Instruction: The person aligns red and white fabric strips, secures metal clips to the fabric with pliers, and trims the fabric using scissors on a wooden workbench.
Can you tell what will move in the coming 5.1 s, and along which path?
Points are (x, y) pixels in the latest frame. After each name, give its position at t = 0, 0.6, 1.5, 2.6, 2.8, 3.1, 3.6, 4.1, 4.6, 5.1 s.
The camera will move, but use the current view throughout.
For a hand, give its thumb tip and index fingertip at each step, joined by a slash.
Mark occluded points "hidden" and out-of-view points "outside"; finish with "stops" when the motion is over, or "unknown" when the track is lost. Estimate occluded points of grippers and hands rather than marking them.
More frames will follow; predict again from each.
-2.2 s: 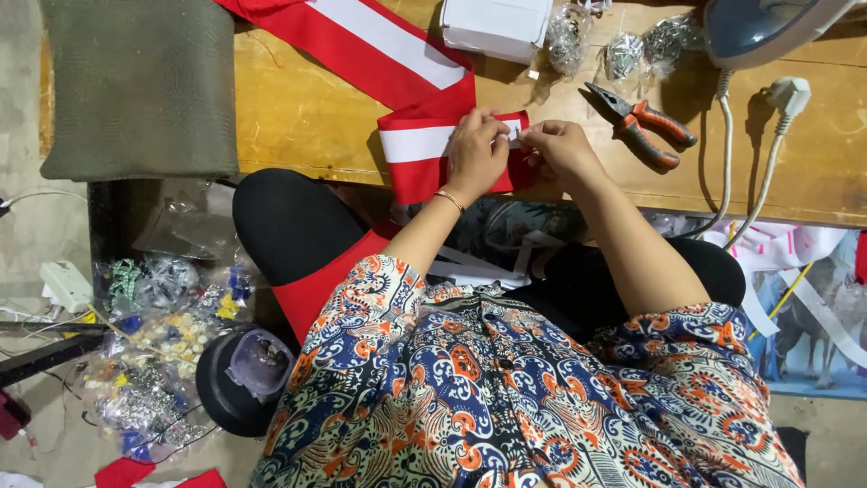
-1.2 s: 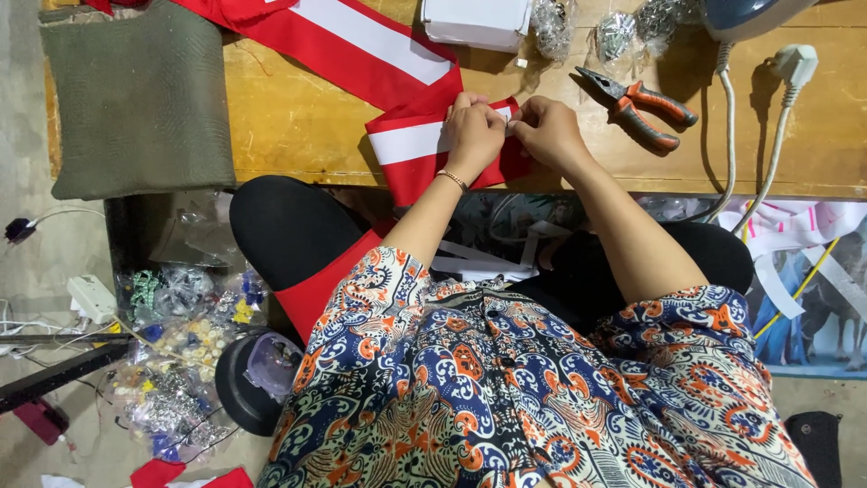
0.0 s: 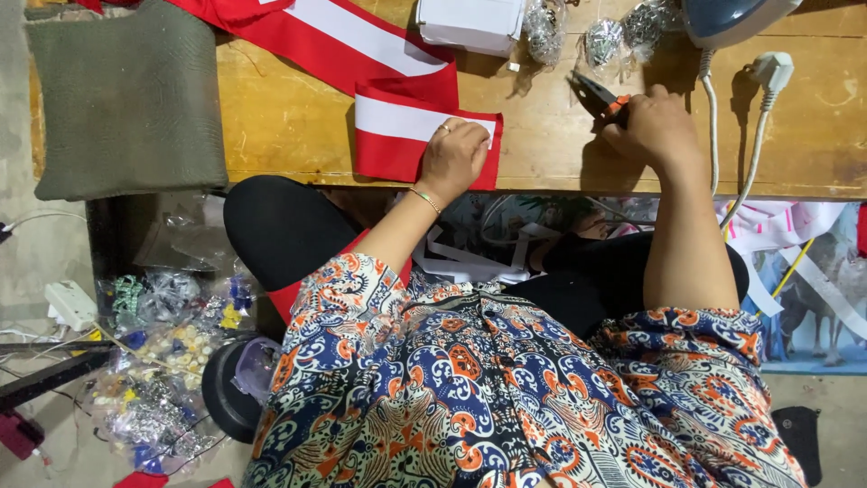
red fabric strip with white stripe: (404, 89) (388, 81) (403, 70) (408, 72) (412, 71) (412, 71) (410, 71) (409, 68) (403, 67) (400, 69)
orange and grey handled pliers: (618, 110) (504, 192) (496, 188) (526, 171) (523, 172) (517, 171) (500, 180) (539, 171) (549, 150) (571, 118)
left hand: (482, 141)/(483, 144) (457, 153)/(455, 153) (464, 150)/(464, 149) (469, 144)/(473, 130) (472, 144)/(476, 130) (474, 144)/(479, 129) (474, 140)/(479, 124) (476, 137)/(477, 130) (472, 139)/(471, 129) (466, 140)/(466, 137)
right hand: (609, 128)/(630, 119) (518, 193)/(511, 200) (496, 187)/(493, 199) (524, 189)/(545, 181) (520, 191)/(543, 183) (519, 191)/(538, 179) (509, 193)/(522, 196) (542, 186)/(542, 185) (543, 160)/(563, 156) (529, 108)/(533, 102)

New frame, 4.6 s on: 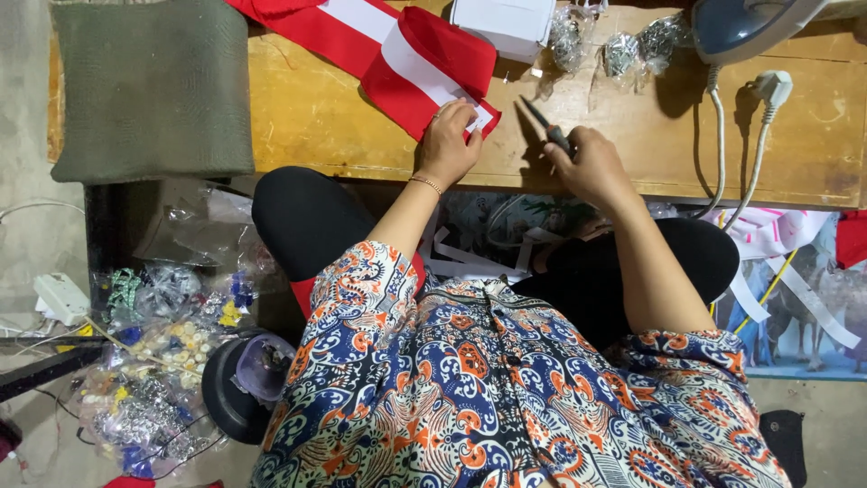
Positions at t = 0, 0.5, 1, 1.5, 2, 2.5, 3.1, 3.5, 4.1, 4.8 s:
red fabric strip with white stripe: (412, 57) (409, 58) (406, 60) (407, 57) (406, 58) (412, 58) (411, 57) (409, 56) (429, 51) (424, 48)
orange and grey handled pliers: (557, 137) (580, 105) (580, 105) (580, 105) (580, 105) (580, 105) (580, 105) (580, 105) (566, 108) (515, 141)
small metal clip: hidden hidden hidden (473, 120) hidden hidden hidden hidden (494, 124) (491, 124)
right hand: (545, 153)/(564, 150) (531, 103)/(535, 98) (495, 89)/(508, 91) (487, 118)/(492, 95) (483, 113)/(488, 95) (504, 129)/(493, 120) (498, 130)/(488, 124) (501, 128)/(498, 118) (572, 132)/(578, 99) (521, 177)/(531, 140)

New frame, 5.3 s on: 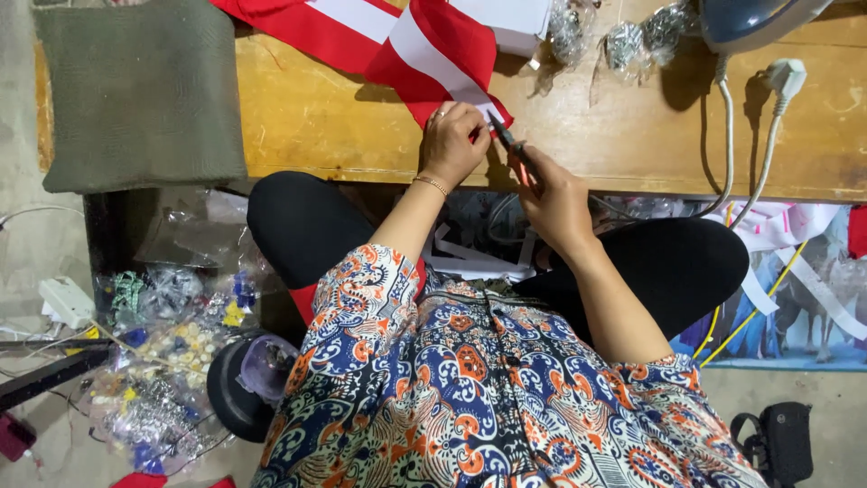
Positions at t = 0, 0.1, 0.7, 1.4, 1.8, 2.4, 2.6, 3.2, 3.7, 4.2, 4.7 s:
orange and grey handled pliers: (518, 152) (518, 147) (519, 143) (519, 142) (516, 151) (548, 129) (552, 138) (549, 146) (548, 144) (544, 142) (509, 146)
right hand: (523, 176)/(522, 137) (519, 178)/(520, 137) (522, 176)/(526, 138) (522, 177)/(523, 141) (522, 179)/(519, 143) (537, 168)/(557, 123) (543, 168)/(562, 129) (541, 181)/(551, 141) (544, 181)/(554, 140) (541, 178)/(549, 138) (523, 179)/(515, 151)

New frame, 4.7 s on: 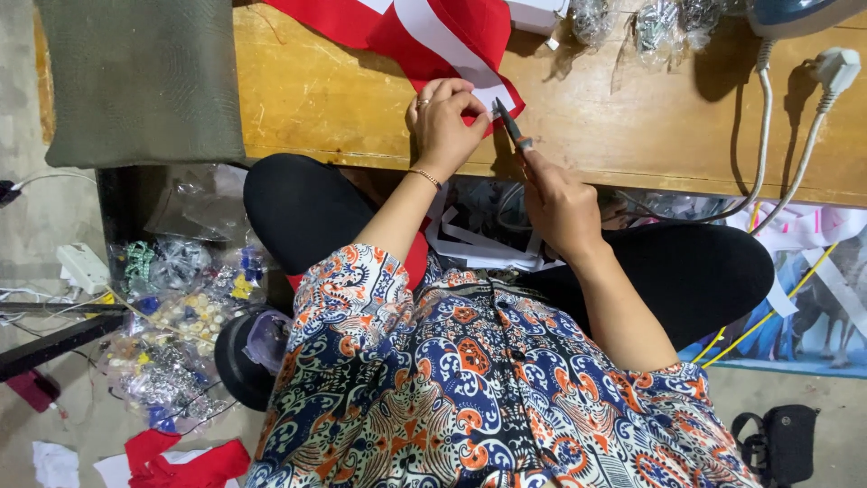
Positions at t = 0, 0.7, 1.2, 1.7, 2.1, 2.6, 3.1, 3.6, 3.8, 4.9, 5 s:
red fabric strip with white stripe: (427, 24) (433, 23) (435, 21) (436, 29) (435, 27) (437, 26) (435, 28) (424, 29) (420, 35) (425, 61) (421, 72)
orange and grey handled pliers: (523, 145) (514, 143) (511, 142) (512, 140) (511, 146) (513, 145) (526, 141) (583, 101) (577, 89) (610, 121) (610, 121)
small metal clip: (497, 113) (501, 110) (500, 107) (501, 108) (502, 110) (502, 111) (503, 111) (496, 115) (500, 114) (524, 106) (521, 107)
left hand: (484, 116)/(483, 122) (485, 110)/(486, 117) (482, 106)/(486, 112) (481, 106)/(487, 117) (480, 105)/(487, 115) (481, 108)/(486, 119) (479, 110)/(485, 116) (494, 122)/(491, 109) (496, 128)/(492, 121) (521, 86)/(525, 80) (515, 91)/(520, 78)
right hand: (536, 180)/(529, 151) (542, 174)/(523, 149) (538, 175)/(524, 149) (535, 171)/(520, 147) (535, 167)/(519, 143) (534, 172)/(529, 137) (536, 174)/(530, 140) (598, 124)/(583, 95) (596, 125)/(572, 97) (531, 111)/(529, 112) (529, 114)/(527, 116)

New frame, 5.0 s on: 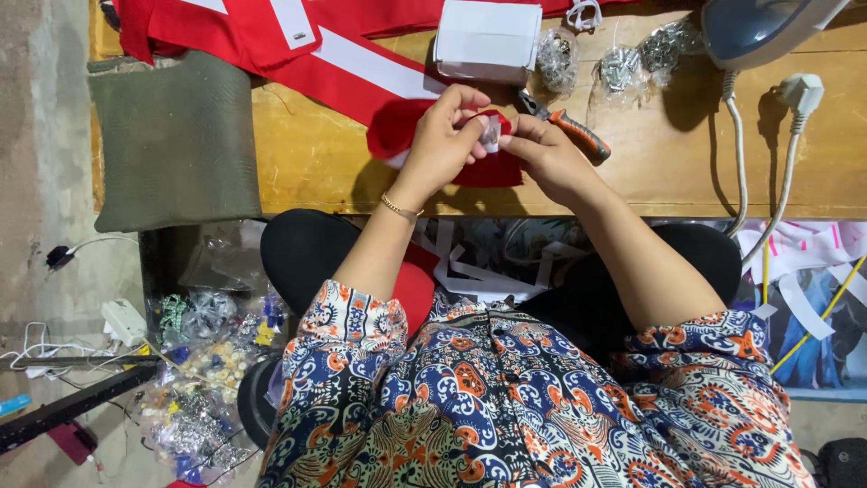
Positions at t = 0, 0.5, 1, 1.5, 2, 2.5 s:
red fabric strip with white stripe: (401, 111) (401, 122) (399, 127) (479, 120) (467, 107) (411, 129)
left hand: (483, 119)/(487, 109) (483, 128)/(480, 107) (485, 127)/(480, 98) (486, 105)/(470, 120) (439, 93)/(418, 95) (252, 15)/(256, 27)
right hand: (500, 139)/(499, 140) (496, 142)/(496, 145) (501, 131)/(506, 134) (643, 68)/(546, 50) (525, 110)/(527, 108) (538, 151)/(513, 175)

